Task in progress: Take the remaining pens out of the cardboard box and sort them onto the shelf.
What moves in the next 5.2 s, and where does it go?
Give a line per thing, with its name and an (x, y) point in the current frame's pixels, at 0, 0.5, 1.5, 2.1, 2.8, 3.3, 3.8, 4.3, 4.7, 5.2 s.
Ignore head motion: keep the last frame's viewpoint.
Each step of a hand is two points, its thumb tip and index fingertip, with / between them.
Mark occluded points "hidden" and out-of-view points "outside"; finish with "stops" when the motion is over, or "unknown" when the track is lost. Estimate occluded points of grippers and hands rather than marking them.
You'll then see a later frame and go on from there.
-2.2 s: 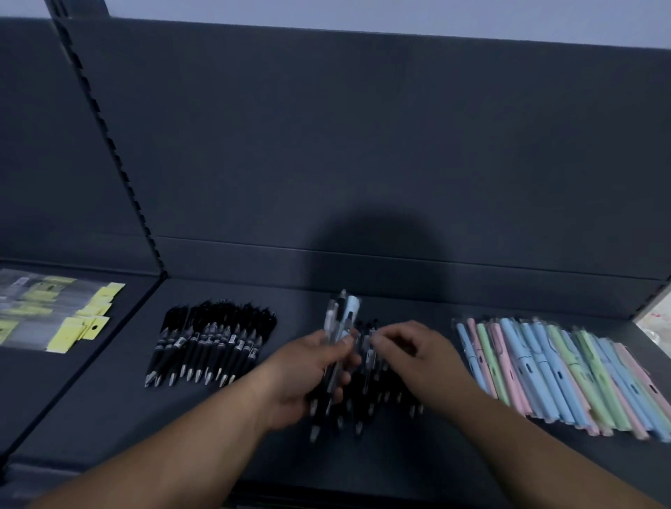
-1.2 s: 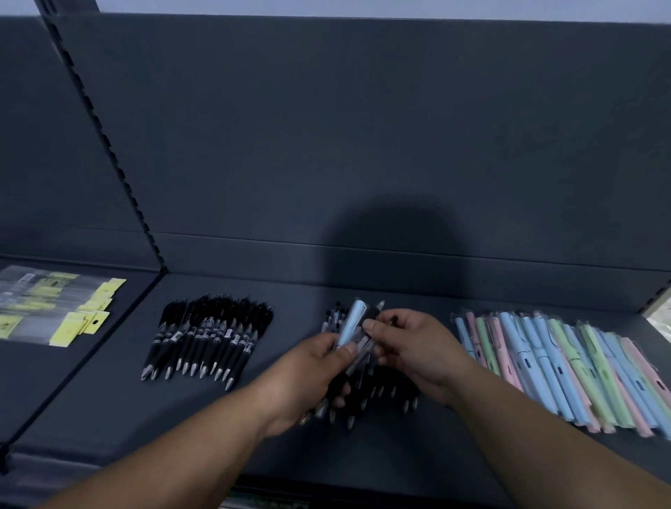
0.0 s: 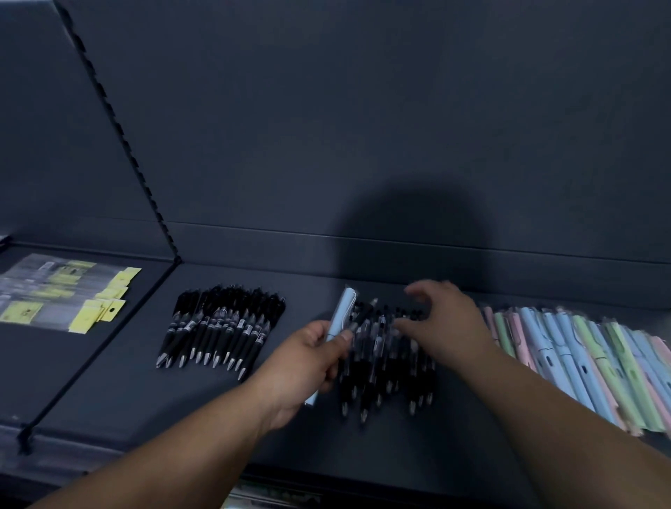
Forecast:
light blue pen: (332, 338) (333, 335) (374, 336) (607, 355) hidden hidden hidden hidden hidden hidden
clear gel pen with black grip: (411, 341) (412, 308) hidden hidden hidden hidden hidden hidden hidden hidden
left hand: (349, 333)/(353, 339) (358, 325)/(350, 333) (392, 387)/(380, 325) (559, 431)/(524, 331) (519, 433)/(481, 366) outside unknown
right hand: (391, 320)/(401, 287) (420, 333)/(420, 318) (397, 332)/(402, 333) (607, 307)/(608, 325) (547, 368)/(541, 332) outside outside outside outside outside

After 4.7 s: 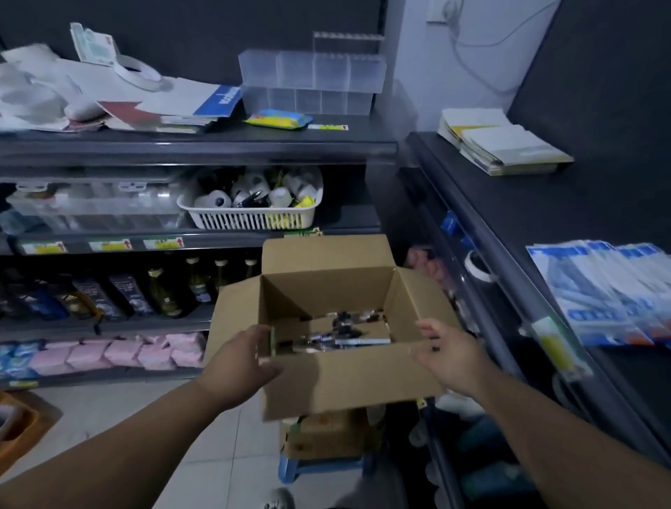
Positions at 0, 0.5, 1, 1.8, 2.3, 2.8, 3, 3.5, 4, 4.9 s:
bunch of black pens: hidden hidden hidden (329, 335) (329, 334) (329, 310) (331, 295) (362, 291) outside outside
bunch of blue and black pens: hidden hidden hidden (361, 341) (357, 347) (366, 311) (374, 298) (425, 329) outside hidden
left hand: (283, 362)/(271, 323) (322, 329)/(314, 303) (322, 363)/(331, 318) (331, 338)/(320, 327) (324, 338)/(325, 322) (322, 321)/(318, 320) (329, 302)/(322, 310) (375, 289)/(380, 295) outside outside
right hand: (406, 347)/(413, 321) (350, 323)/(358, 306) (362, 358)/(349, 328) (371, 347)/(370, 338) (358, 353)/(359, 346) (361, 319)/(367, 318) (362, 302)/(370, 307) (406, 315)/(398, 324) outside unknown

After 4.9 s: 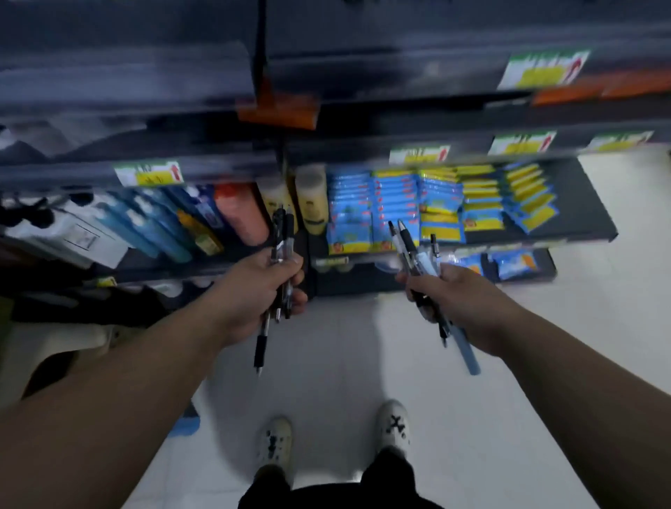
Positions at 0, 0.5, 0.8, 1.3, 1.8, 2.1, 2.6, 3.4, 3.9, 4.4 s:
bunch of black pens: (279, 275) (271, 376) (303, 461) outside outside outside outside outside hidden outside
bunch of blue and black pens: (430, 289) (421, 443) outside outside outside outside outside outside hidden outside
left hand: (301, 255)/(301, 264) (294, 367)/(289, 376) (325, 455)/(320, 467) outside outside outside outside outside unknown
right hand: (398, 276)/(403, 292) (398, 418)/(392, 419) outside outside outside outside outside outside unknown

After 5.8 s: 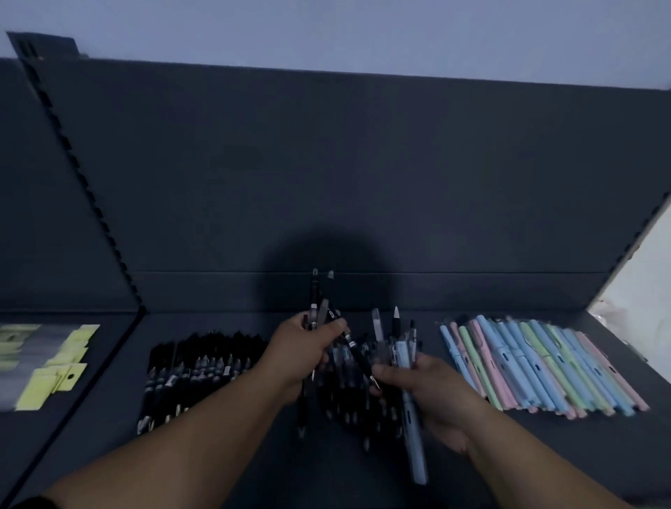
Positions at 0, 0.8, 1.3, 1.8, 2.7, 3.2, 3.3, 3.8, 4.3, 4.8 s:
bunch of black pens: (317, 331) (164, 381) (203, 377) (203, 375) (185, 385) hidden hidden hidden hidden hidden
bunch of blue and black pens: (404, 383) (287, 402) (275, 368) (295, 368) (295, 396) (293, 384) (303, 378) (368, 360) (441, 363) (433, 387)
black pen with silver tip: (354, 352) (250, 413) (237, 417) (237, 417) (237, 417) (237, 417) (237, 417) (237, 417) hidden hidden
clear gel pen with black grip: hidden hidden (231, 355) (251, 421) (246, 439) (249, 416) (257, 401) (299, 367) (381, 325) (378, 344)
clear gel pen with black grip: hidden hidden hidden hidden hidden hidden (238, 319) (287, 336) (324, 340) (368, 343)
left hand: (344, 320)/(340, 324) (199, 342)/(207, 346) (238, 373)/(231, 383) (222, 348)/(225, 372) (212, 361)/(185, 360) (215, 313)/(229, 302) (222, 322)/(229, 306) (288, 340)/(291, 322) (325, 319)/(333, 334) (379, 324)/(382, 336)
right hand: (370, 370)/(367, 367) (259, 392)/(272, 387) (239, 331)/(250, 340) (251, 346)/(266, 346) (249, 369)/(270, 368) (255, 342)/(265, 351) (273, 334)/(275, 345) (337, 322)/(331, 330) (409, 329)/(415, 330) (394, 368)/(399, 365)

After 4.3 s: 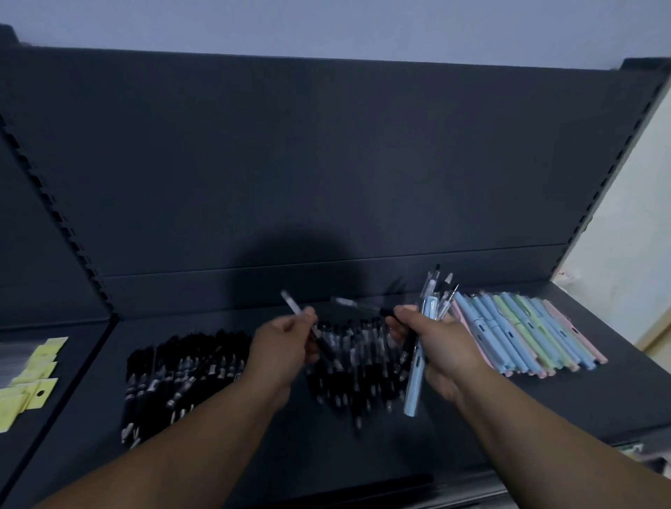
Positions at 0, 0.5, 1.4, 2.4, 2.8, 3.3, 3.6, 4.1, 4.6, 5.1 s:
bunch of blue and black pens: (424, 338) (418, 361) (422, 367) (428, 374) (420, 348) (378, 369) (329, 378) (321, 380) (340, 366) (436, 374)
clear gel pen with black grip: (365, 307) (362, 327) hidden hidden hidden hidden hidden hidden hidden hidden
clear gel pen with black grip: (309, 327) (353, 327) hidden hidden hidden hidden hidden hidden hidden hidden
black pen with silver tip: hidden hidden hidden (396, 333) (353, 286) (298, 308) (264, 322) (208, 347) (226, 384) hidden
left hand: (309, 307)/(318, 321) (362, 308)/(366, 319) (394, 317)/(391, 334) (409, 317)/(405, 328) (358, 269)/(359, 267) (327, 341)/(340, 328) (301, 355)/(308, 352) (227, 368)/(229, 362) (217, 387)/(236, 367) (308, 365)/(314, 349)
right hand: (391, 309)/(397, 309) (380, 348)/(384, 344) (389, 350)/(381, 350) (387, 351)/(376, 359) (396, 293)/(385, 309) (331, 321)/(334, 327) (292, 341)/(282, 347) (276, 338)/(276, 337) (297, 342)/(289, 333) (397, 334)/(388, 340)

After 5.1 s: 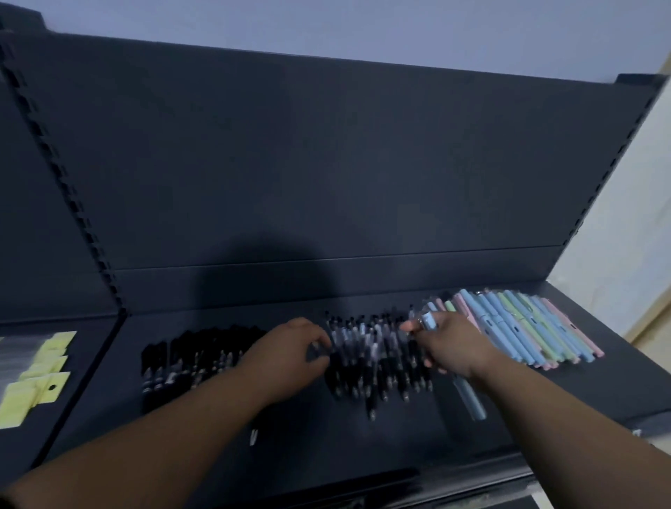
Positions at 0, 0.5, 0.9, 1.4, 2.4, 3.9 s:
bunch of blue and black pens: (453, 364) (487, 333) (500, 320) hidden hidden hidden
left hand: (327, 357)/(332, 342) (393, 361)/(367, 322) (401, 343)/(361, 313) (500, 365)/(467, 306) outside unknown
right hand: (413, 327)/(405, 333) (455, 281)/(455, 301) (487, 273)/(483, 291) (492, 326)/(487, 285) (290, 476)/(278, 423) unknown

